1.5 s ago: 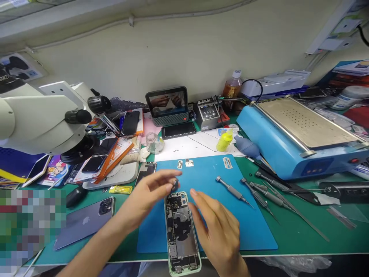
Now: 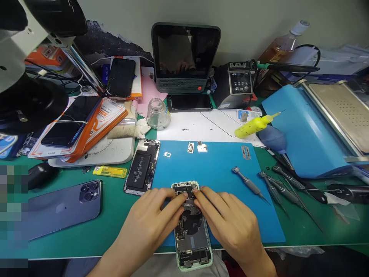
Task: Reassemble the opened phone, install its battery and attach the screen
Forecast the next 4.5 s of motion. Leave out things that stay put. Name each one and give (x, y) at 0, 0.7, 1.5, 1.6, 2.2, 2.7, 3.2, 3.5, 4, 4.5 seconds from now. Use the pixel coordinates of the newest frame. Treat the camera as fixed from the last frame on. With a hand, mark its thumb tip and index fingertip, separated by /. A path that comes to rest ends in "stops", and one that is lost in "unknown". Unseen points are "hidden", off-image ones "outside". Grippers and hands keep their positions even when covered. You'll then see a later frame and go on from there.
opened phone with mint green frame: (191, 225) (191, 232) (215, 205) (216, 206) (215, 201) (213, 199) (211, 196) (210, 197) (211, 199) (210, 196)
left hand: (178, 206)/(186, 194) (161, 201)/(183, 184) (196, 200)/(199, 188) (197, 199)/(198, 188) (196, 191)/(195, 187) (195, 188)/(194, 186) (194, 187)/(190, 187) (194, 188)/(190, 187) (187, 197)/(195, 188) (187, 191)/(195, 186)
right hand: (197, 201)/(196, 191) (173, 253)/(206, 192) (227, 222)/(224, 192) (230, 220)/(226, 194) (208, 223)/(199, 216) (203, 218)/(192, 204) (205, 213)/(193, 208) (204, 216)/(190, 208) (217, 221)/(202, 217) (206, 221)/(191, 211)

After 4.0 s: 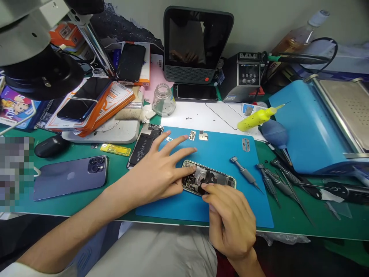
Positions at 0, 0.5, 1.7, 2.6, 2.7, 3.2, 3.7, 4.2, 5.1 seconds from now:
left hand: (186, 177)/(194, 171) (187, 172)/(194, 169) (184, 172)/(193, 168) (184, 174)/(191, 168) (183, 173)/(191, 168) (183, 172)/(190, 168) (185, 173)/(192, 168) (187, 173)/(195, 169) (178, 171)/(193, 166)
right hand: (212, 199)/(198, 193) (202, 200)/(189, 189) (197, 194)/(188, 187) (196, 197)/(188, 188) (197, 194)/(188, 187) (199, 191)/(187, 186) (200, 194)/(188, 189) (203, 197)/(189, 187) (221, 188)/(220, 172)

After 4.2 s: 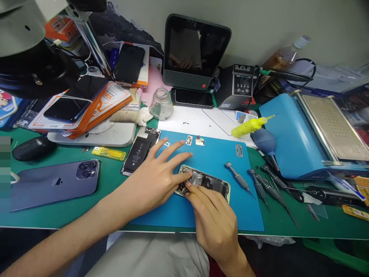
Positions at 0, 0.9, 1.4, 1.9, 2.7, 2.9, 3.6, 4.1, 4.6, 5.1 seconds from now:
opened phone with mint green frame: (203, 185) (203, 190) (198, 199) (183, 206) (181, 202) stops
left hand: (184, 179)/(192, 174) (175, 177)/(190, 172) (180, 194)/(173, 189) (177, 190)/(176, 185) (162, 199)/(151, 228) (155, 235)/(138, 265) unknown
right hand: (199, 203)/(185, 193) (216, 194)/(216, 178) (213, 208)/(216, 190) (207, 216)/(199, 205) (206, 204)/(199, 198) (208, 203)/(199, 198) (205, 201)/(197, 197) (205, 203)/(198, 195) (203, 199)/(197, 189) (201, 201)/(197, 189)

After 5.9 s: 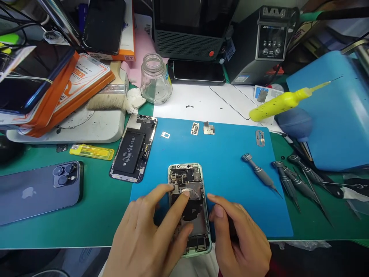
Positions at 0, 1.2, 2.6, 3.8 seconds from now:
opened phone with mint green frame: (189, 209) (186, 208) (186, 207) (190, 181)
left hand: (180, 216)/(186, 191) (172, 226)/(197, 204) (186, 223)/(211, 217) (189, 192)/(211, 188)
right hand: (216, 208)/(209, 197) (264, 224)/(255, 206) (232, 240)/(223, 233) (302, 183)/(267, 173)

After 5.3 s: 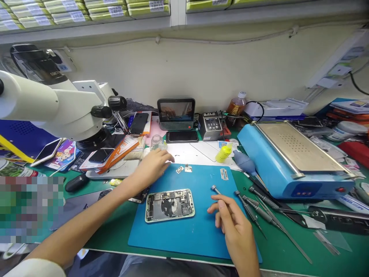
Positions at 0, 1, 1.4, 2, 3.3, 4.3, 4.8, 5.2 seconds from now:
silver metal cover plate: (188, 169) (186, 168) (190, 166) hidden (183, 216) (187, 226) hidden hidden
left hand: (171, 167)/(170, 160) (190, 174)/(190, 165) (193, 172)/(194, 164) (197, 169)/(194, 167) (182, 218)/(187, 211) (181, 219)/(185, 222) (182, 210)/(186, 209) (183, 211)/(188, 208)
right hand: (220, 199)/(211, 198) (220, 201)/(210, 199) (222, 201)/(211, 200) (222, 202)/(211, 201) (197, 226)/(187, 219) (199, 221)/(195, 220) (216, 218)/(210, 218) (216, 218)/(210, 218)

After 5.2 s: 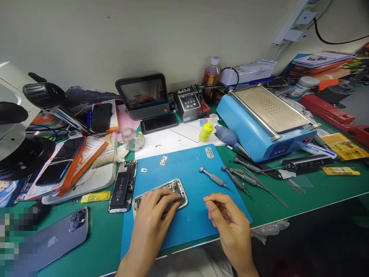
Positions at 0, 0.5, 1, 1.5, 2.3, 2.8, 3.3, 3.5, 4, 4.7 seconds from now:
gray precision screwdriver: (215, 178) (215, 178) (215, 178) (215, 178) (211, 179) (186, 159) (183, 161) (191, 178) (182, 191) (182, 190)
left hand: (176, 202)/(180, 198) (176, 202)/(180, 200) (174, 210)/(181, 202) (172, 212)/(181, 199) (160, 205)/(179, 199) (169, 207)/(179, 198) (171, 208)/(179, 199) (172, 208)/(179, 199) (170, 208)/(177, 202) (168, 210)/(178, 200)
right hand: (208, 201)/(203, 202) (207, 199)/(203, 200) (189, 209)/(184, 204) (184, 209)/(180, 205) (208, 181)/(203, 173) (188, 160)/(191, 143) (186, 159)/(188, 145) (192, 167)/(195, 153) (177, 186)/(187, 167) (178, 185)/(187, 167)

